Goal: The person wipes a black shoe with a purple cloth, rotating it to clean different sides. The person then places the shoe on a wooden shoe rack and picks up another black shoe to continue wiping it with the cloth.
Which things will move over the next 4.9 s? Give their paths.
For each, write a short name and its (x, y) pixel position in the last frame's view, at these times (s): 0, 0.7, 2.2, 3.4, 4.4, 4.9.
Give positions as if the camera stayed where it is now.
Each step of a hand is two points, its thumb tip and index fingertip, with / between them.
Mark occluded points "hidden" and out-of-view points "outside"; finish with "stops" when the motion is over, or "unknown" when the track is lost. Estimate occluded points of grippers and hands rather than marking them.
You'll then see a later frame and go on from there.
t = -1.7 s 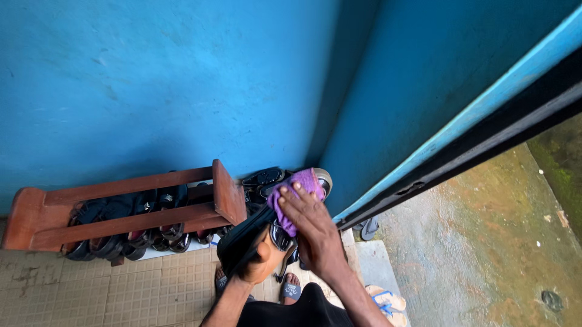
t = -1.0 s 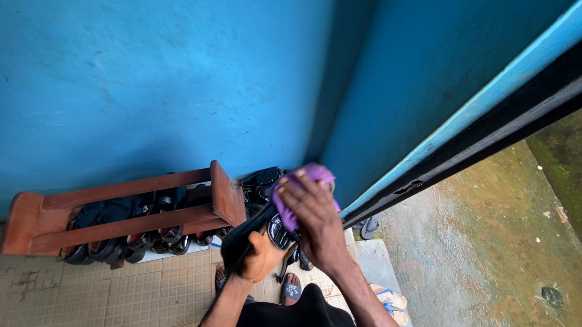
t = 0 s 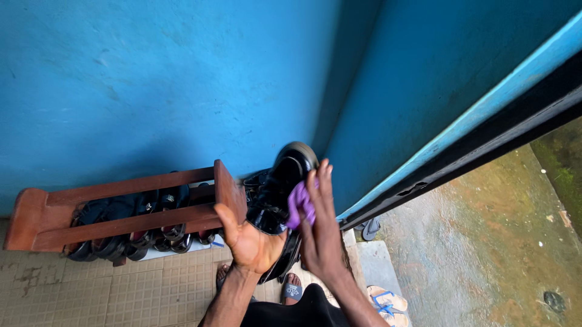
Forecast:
purple cloth: (300, 203) (291, 196) (295, 206) (274, 233) (234, 308) hidden
glossy black shoe: (280, 195) (275, 183) (279, 198) (245, 261) (193, 265) (201, 251)
left hand: (215, 205)/(272, 178) (211, 188)/(271, 164) (236, 195)/(267, 176) (291, 267)/(279, 251) (198, 256)/(206, 256) (209, 260)/(202, 258)
right hand: (303, 214)/(309, 175) (293, 210)/(300, 170) (296, 217)/(302, 184) (286, 244)/(270, 235) (221, 288)/(226, 278) (223, 263)/(227, 260)

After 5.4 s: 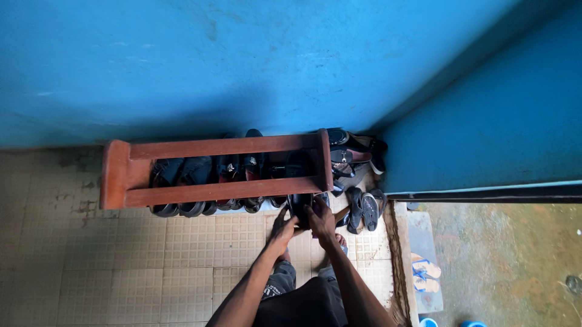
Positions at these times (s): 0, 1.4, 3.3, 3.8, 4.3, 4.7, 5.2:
purple cloth: hidden (345, 218) (361, 165) (361, 133) (364, 155) (403, 172) (493, 212)
glossy black shoe: (299, 186) (355, 165) stops
glossy black shoe: (336, 137) (336, 137) (336, 137) (332, 131) (340, 145) (374, 215) (431, 189)
left hand: (300, 215)/(291, 203) (335, 219)/(331, 212) (352, 230)/(344, 225) unknown
right hand: (307, 205)/(315, 195) (346, 221)/(348, 209) (355, 166)/(354, 163) (354, 129)/(358, 131) (357, 147)/(359, 148) (408, 194)/(411, 196) (487, 195)/(485, 194)

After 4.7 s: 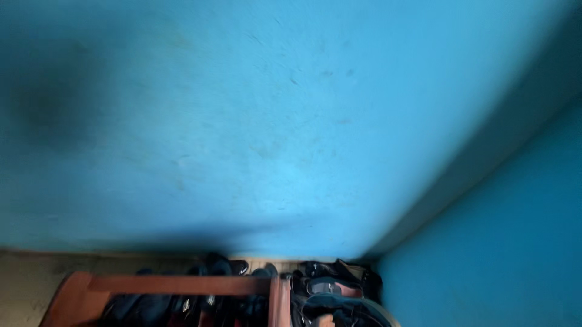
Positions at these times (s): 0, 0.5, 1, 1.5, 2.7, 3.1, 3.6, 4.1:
purple cloth: (370, 265) outside outside outside outside outside outside outside
glossy black shoe: (341, 313) outside outside outside outside outside outside outside
left hand: (340, 296)/(328, 288) outside outside outside outside outside outside outside
right hand: (381, 285)/(387, 285) outside outside outside outside outside outside outside

